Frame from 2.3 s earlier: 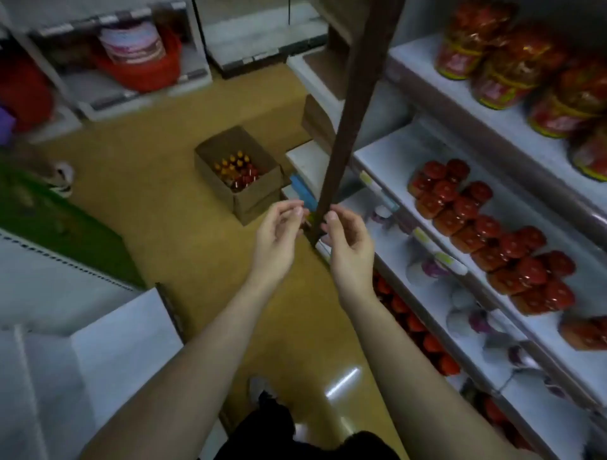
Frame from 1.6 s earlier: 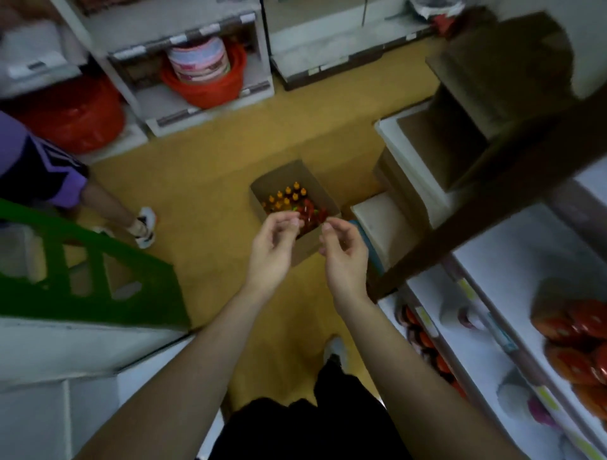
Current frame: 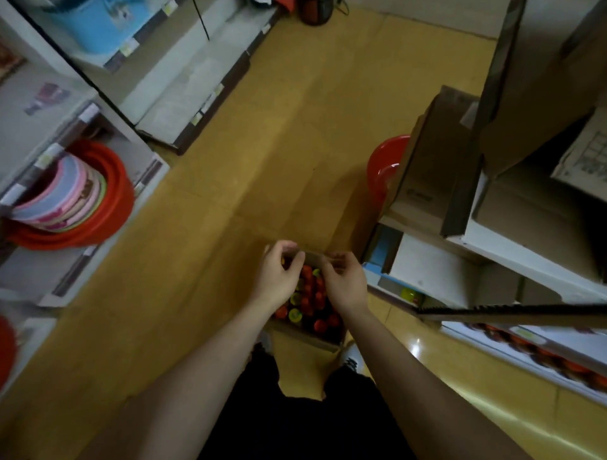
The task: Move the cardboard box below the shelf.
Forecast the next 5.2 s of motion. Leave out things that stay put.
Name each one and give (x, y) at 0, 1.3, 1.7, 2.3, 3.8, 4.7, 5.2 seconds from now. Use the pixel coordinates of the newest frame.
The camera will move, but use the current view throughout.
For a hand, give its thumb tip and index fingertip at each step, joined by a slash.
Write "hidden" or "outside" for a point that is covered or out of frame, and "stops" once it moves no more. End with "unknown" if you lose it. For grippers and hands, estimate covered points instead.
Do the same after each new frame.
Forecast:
open cardboard box of sauce bottles: (305, 302) (308, 292) (310, 297) (313, 304) outside outside outside
left hand: (302, 249)/(299, 245) (272, 282)/(259, 274) unknown

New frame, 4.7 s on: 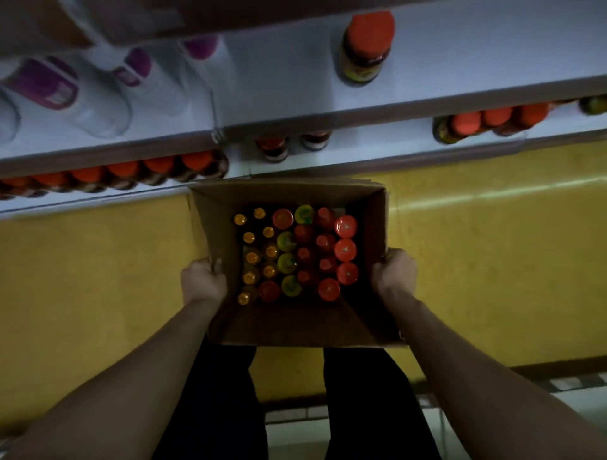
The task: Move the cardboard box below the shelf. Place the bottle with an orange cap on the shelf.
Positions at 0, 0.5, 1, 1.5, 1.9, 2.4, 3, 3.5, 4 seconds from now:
open cardboard box of sauce bottles: (298, 264) (440, 227) (580, 208) outside outside outside outside outside outside
orange-capped sauce bottle with green label: (241, 221) (241, 221) (241, 221) (241, 221) (241, 221) (241, 221) (241, 221) (241, 221) outside
orange-capped sauce bottle with green label: (260, 214) (260, 214) (260, 214) (260, 214) (260, 214) (260, 214) (260, 214) (260, 214) outside
left hand: (215, 263)/(217, 276) (362, 224)/(365, 236) (498, 211)/(496, 221) outside outside outside outside outside outside
right hand: (381, 267)/(377, 266) (523, 235)/(518, 236) outside outside outside outside outside outside outside

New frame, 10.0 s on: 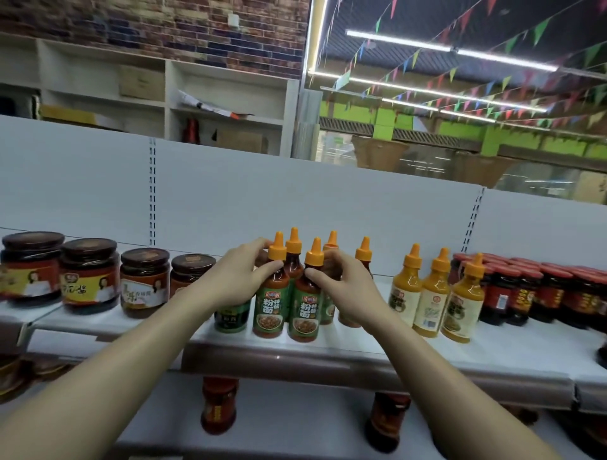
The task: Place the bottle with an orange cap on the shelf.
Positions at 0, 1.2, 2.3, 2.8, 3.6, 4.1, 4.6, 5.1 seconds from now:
left hand: (281, 262)/(279, 248) (459, 383)/(456, 380) outside outside outside outside outside outside
right hand: (307, 267)/(311, 261) (467, 387)/(459, 385) outside outside outside outside outside outside

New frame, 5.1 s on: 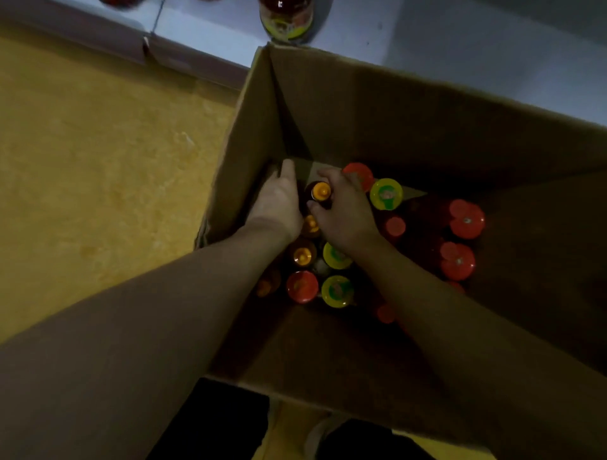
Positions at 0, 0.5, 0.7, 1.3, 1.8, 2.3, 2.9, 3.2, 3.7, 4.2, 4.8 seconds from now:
orange-capped sauce bottle with green label: hidden (301, 187) (310, 169) hidden hidden hidden hidden hidden hidden hidden hidden
orange-capped sauce bottle with green label: (321, 193) (334, 188) (376, 165) hidden hidden hidden hidden hidden hidden hidden hidden
left hand: (293, 207)/(293, 171) (300, 193)/(299, 180) (325, 172)/(311, 144) unknown
right hand: (310, 204)/(318, 175) (327, 195)/(333, 180) (359, 179)/(368, 151) unknown

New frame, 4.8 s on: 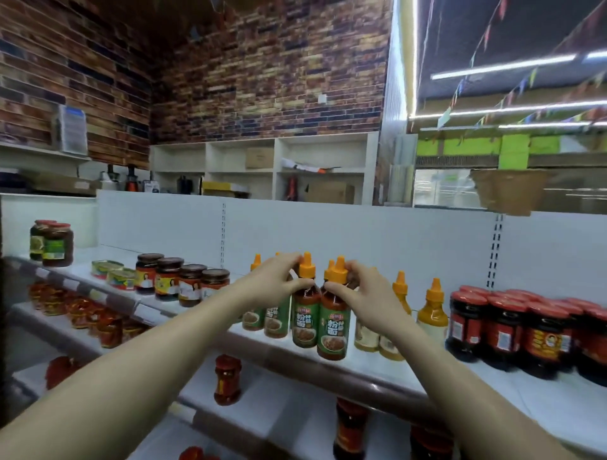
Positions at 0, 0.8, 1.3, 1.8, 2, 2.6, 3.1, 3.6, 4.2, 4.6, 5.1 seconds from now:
left hand: (314, 280)/(310, 275) (303, 282)/(297, 278) (301, 279)/(299, 261) (313, 287)/(311, 277) (329, 313)/(329, 307) outside outside unknown
right hand: (326, 281)/(334, 274) (311, 282)/(321, 278) (312, 281)/(328, 272) (336, 281)/(344, 280) (343, 308)/(345, 309) outside outside unknown

